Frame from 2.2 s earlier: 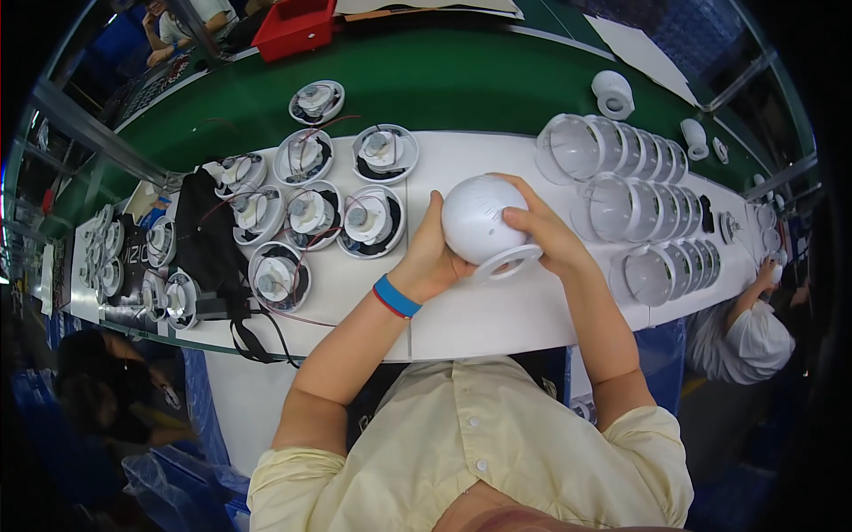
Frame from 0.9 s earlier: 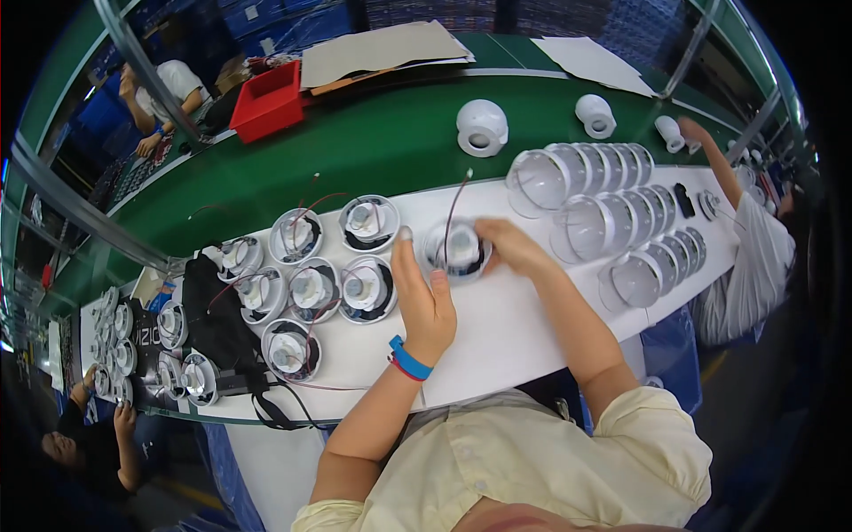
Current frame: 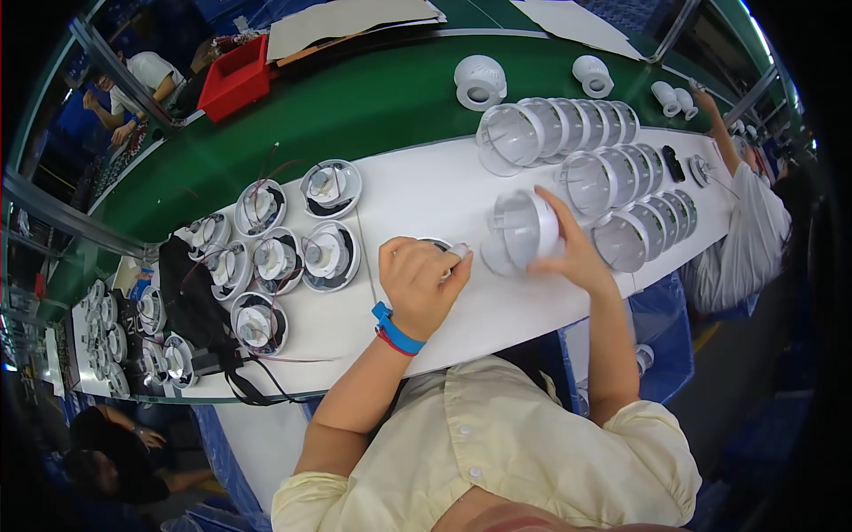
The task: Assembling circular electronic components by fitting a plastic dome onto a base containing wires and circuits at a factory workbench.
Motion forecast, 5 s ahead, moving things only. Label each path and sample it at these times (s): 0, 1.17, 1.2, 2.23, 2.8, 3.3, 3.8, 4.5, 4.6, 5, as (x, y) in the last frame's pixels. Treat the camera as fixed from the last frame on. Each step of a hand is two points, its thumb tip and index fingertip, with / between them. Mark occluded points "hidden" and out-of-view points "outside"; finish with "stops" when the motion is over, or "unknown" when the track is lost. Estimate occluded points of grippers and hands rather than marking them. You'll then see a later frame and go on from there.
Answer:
round base with circuit and wires: (434, 247) (434, 247) (434, 247) (443, 257) (421, 275) (372, 157) (445, 81) stops
white plastic dome: (522, 230) (506, 270) (507, 269) (477, 268) (450, 276) (389, 161) (457, 85) stops
round base with circuit and wires: (330, 188) (330, 188) (330, 188) (330, 188) (330, 188) (330, 188) (330, 188) (421, 235) (418, 252) (417, 237)
white plastic dome: (509, 137) (509, 137) (509, 137) (509, 137) (509, 137) (509, 137) (509, 137) (509, 137) (509, 137) (518, 179)
left hand: (465, 253)/(455, 264) (417, 274)/(401, 261) (408, 280)/(392, 264) (476, 312)/(451, 249) (407, 253)/(440, 229) (384, 217)/(412, 207) (456, 268)/(455, 257) (506, 287)/(496, 264) (510, 301)/(493, 273) (483, 271)/(487, 231)
right hand: (532, 263)/(538, 191) (512, 306)/(498, 236) (511, 305)/(502, 234) (465, 303)/(510, 231) (443, 316)/(487, 241) (409, 133)/(421, 123) (378, 129)/(410, 117) (419, 202)/(414, 208) (430, 193)/(425, 185) (533, 179)/(515, 144)

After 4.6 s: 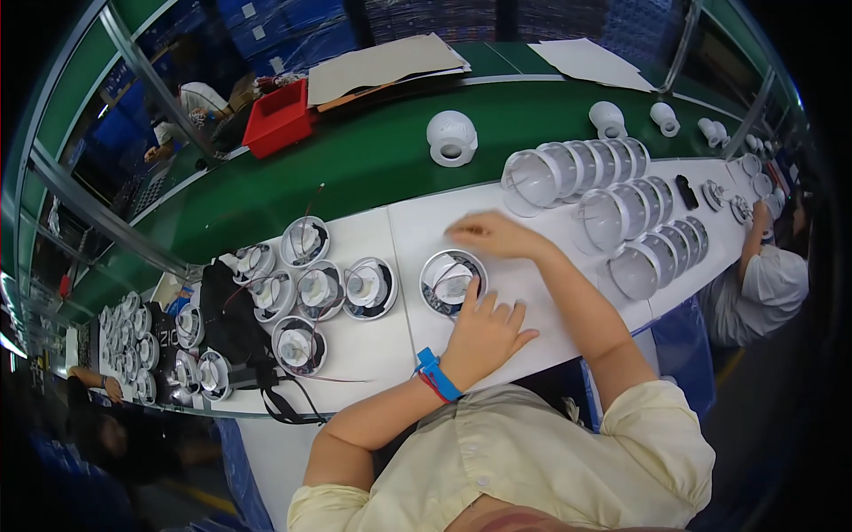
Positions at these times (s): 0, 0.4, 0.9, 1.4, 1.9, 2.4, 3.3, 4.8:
round base with circuit and wires: (453, 282) (452, 269) (452, 269) (452, 269) (452, 269) (452, 269) (477, 281) (453, 278)
white plastic dome: (531, 181) (542, 219) (515, 227) (511, 306) (510, 309) (524, 279) (537, 288) (471, 279)
left hand: (534, 330)/(519, 304) (510, 301)/(513, 265) (477, 278)/(471, 278) (490, 285)/(482, 287) (489, 290)/(485, 291) (429, 292)/(425, 261) (461, 304)/(457, 264) (424, 256)/(468, 254)
right hand: (463, 232)/(459, 225) (556, 219)/(538, 187) (524, 242)/(516, 198) (539, 312)/(499, 263) (531, 318)/(498, 267) (524, 308)/(520, 249) (527, 329)/(545, 257) (478, 279)/(484, 242)

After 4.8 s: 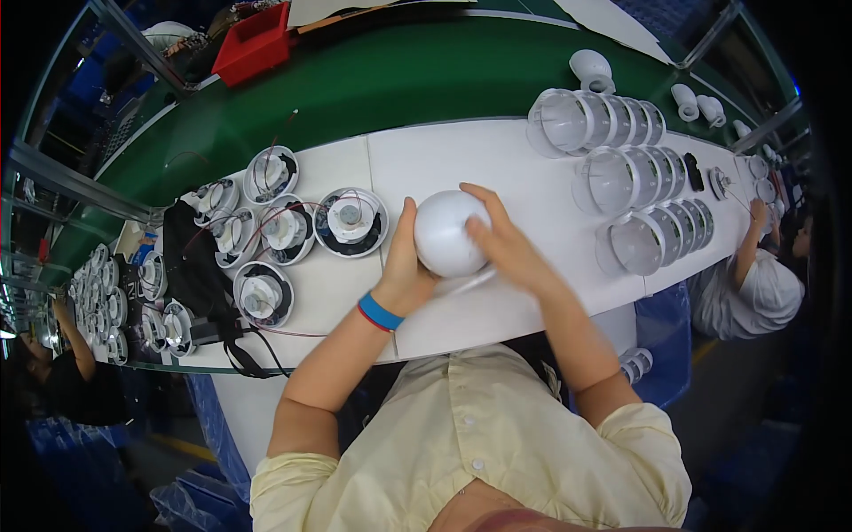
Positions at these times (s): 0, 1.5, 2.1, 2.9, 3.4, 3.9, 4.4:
round base with circuit and wires: (437, 234) (574, 67) stops
white plastic dome: (458, 234) (583, 69) stops
round base with circuit and wires: (350, 221) (397, 232) (390, 233) (390, 233) (390, 233) (390, 233) (397, 247)
white plastic dome: (558, 122) (558, 122) (536, 183) (485, 211) (475, 272) (475, 272) (496, 239)
left hand: (403, 198)/(454, 199) (467, 314)/(476, 292) (439, 251)/(442, 244) (427, 241)/(418, 237) (436, 243)/(429, 239) (437, 246)/(431, 243) (375, 260)/(347, 228)
right hand: (464, 231)/(474, 186) (389, 202)/(383, 198) (559, 174)/(543, 144) (513, 207)/(474, 160) (494, 278)/(453, 218) (487, 280)/(449, 218) (486, 277)/(483, 200)

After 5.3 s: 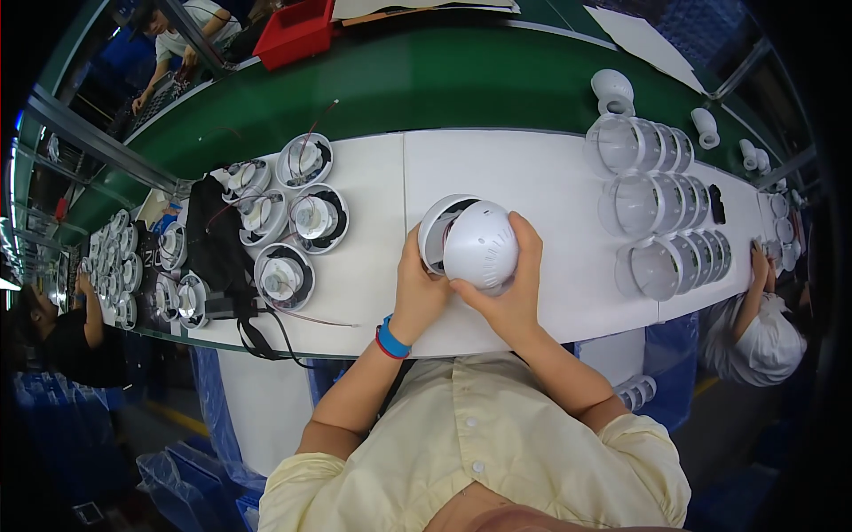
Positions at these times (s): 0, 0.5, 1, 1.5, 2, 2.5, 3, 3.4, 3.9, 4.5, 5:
round base with circuit and wires: (446, 233) (439, 251) (434, 213) (481, 82) (526, 80) stops
white plastic dome: (481, 247) (467, 254) (460, 219) (494, 82) (537, 85) stops
round base with circuit and wires: (317, 218) (317, 218) (317, 218) (317, 218) (399, 169) (460, 215) stops
white plastic dome: (654, 269) (654, 269) (654, 269) (654, 269) (654, 269) (654, 269) (649, 266) (584, 265) (531, 267) (525, 269) (545, 235)
left hand: (460, 265)/(436, 217) (406, 227)/(446, 202) (401, 177)/(459, 190) (457, 227)/(459, 210) (473, 243)/(479, 235) (379, 199)/(359, 167) (491, 221)/(480, 216) (491, 221)/(483, 219) (506, 233)/(497, 226) (506, 237)/(502, 231) (444, 214)/(427, 195)
right hand: (460, 283)/(515, 217) (455, 291)/(499, 226) (470, 191)/(468, 172) (468, 69)/(508, 54) (431, 184)/(435, 159) (483, 217)/(478, 196) (656, 262)/(666, 235) (584, 301)/(605, 228) (563, 285)/(527, 213) (540, 295)/(528, 216) (530, 266)/(538, 200)

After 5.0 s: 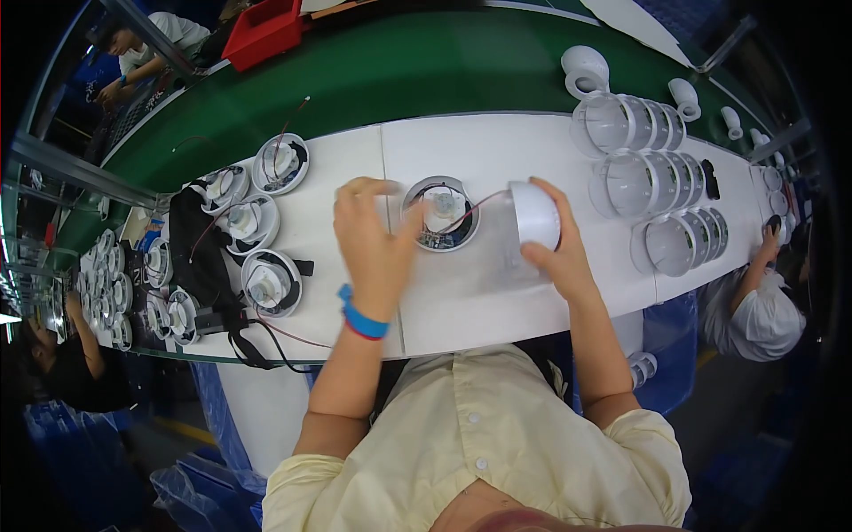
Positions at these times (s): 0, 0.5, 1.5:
round base with circuit and wires: (441, 213) (448, 216) (471, 211)
white plastic dome: (532, 223) (515, 228) (540, 195)
left hand: (423, 210)/(403, 191) (432, 238)/(406, 182) (465, 239)/(445, 200)
right hand: (518, 259)/(523, 186) (496, 254)/(525, 184) (474, 260)/(487, 242)

